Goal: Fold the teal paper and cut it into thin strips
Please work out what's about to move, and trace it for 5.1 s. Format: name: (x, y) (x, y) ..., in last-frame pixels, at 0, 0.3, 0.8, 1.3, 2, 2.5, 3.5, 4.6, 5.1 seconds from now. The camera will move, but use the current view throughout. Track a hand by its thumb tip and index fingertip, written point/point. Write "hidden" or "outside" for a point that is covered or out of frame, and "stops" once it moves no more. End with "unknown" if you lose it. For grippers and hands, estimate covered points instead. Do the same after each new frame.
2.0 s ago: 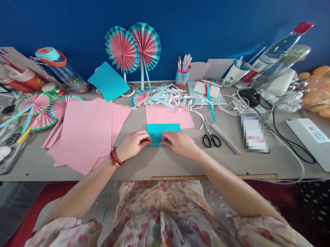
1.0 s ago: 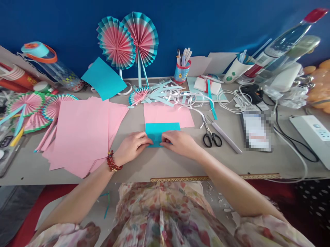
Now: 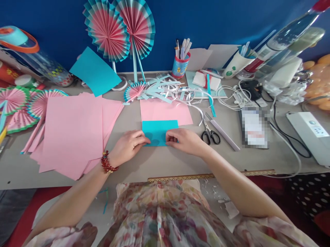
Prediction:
left hand: (145, 141)/(150, 144) (145, 141)/(151, 144) (159, 159)/(163, 146) (160, 158)/(163, 145) (159, 158)/(163, 145) (160, 158)/(163, 145) (133, 147)/(149, 145) (158, 175)/(163, 144) (150, 173)/(154, 144)
right hand: (169, 142)/(170, 143) (169, 142)/(170, 143) (173, 142)/(172, 143) (177, 141)/(181, 143) (178, 142)/(182, 142) (177, 142)/(181, 142) (178, 141)/(180, 143) (174, 150)/(166, 144) (165, 160)/(164, 145)

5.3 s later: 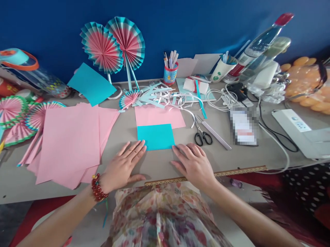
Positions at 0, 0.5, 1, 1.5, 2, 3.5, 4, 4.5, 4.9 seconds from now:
folded teal paper: (156, 137) (156, 137) (156, 137) (155, 138) (156, 136) (152, 158) (151, 139) (154, 144) (154, 143)
right hand: (174, 161)/(172, 148) (171, 166)/(171, 144) (165, 166)/(165, 144) (165, 152)/(161, 145) (163, 147)/(161, 150) (158, 145)/(158, 146) (167, 140)/(160, 140) (164, 155)/(161, 154) (155, 150)/(158, 151)

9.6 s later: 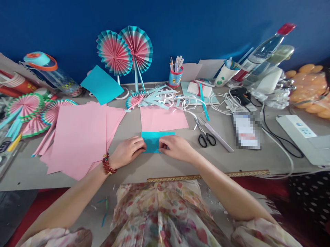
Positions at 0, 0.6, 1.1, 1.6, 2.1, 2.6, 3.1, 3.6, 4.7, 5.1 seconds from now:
left hand: (146, 149)/(145, 151) (146, 152)/(153, 151) (137, 156)/(147, 153) (151, 163)/(160, 157) (156, 163)/(162, 154) (157, 164)/(162, 154) (159, 167)/(163, 152) (160, 167)/(163, 153) (162, 169)/(165, 150) (155, 168)/(156, 149)
right hand: (162, 149)/(163, 150) (161, 149)/(162, 149) (161, 149)/(162, 150) (161, 149)/(162, 150) (175, 148)/(174, 151) (174, 148)/(174, 149) (174, 149)/(174, 150) (175, 149)/(172, 148) (178, 162)/(174, 151) (171, 167)/(169, 148)

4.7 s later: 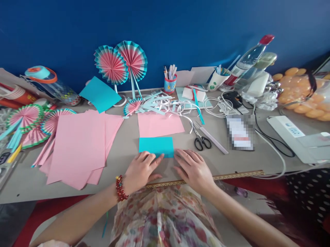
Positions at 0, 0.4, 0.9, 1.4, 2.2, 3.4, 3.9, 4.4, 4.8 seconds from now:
left hand: (160, 174)/(162, 155) (153, 173)/(153, 154) (142, 176)/(142, 155) (130, 158)/(133, 160) (151, 153)/(155, 150) (142, 151)/(143, 154) (142, 151)/(143, 154) (141, 151)/(143, 154) (143, 153)/(146, 154)
right hand: (175, 166)/(171, 155) (169, 171)/(166, 153) (168, 166)/(164, 151) (160, 160)/(158, 157) (161, 157)/(156, 153) (153, 151)/(156, 150) stops

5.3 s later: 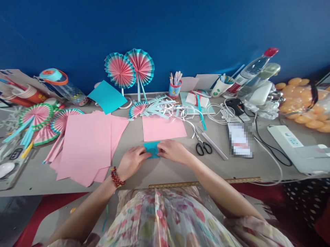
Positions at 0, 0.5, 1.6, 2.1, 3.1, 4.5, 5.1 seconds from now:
left hand: (147, 156)/(152, 155) (147, 157)/(152, 155) (150, 165)/(160, 159) (152, 164)/(162, 157) (153, 164)/(163, 157) (159, 165)/(164, 157) (156, 179)/(155, 154)
right hand: (158, 154)/(161, 153) (158, 155)/(161, 153) (158, 153)/(161, 154) (171, 151)/(174, 153) (170, 152)/(173, 151) (171, 172)/(170, 154) (177, 167)/(175, 153)

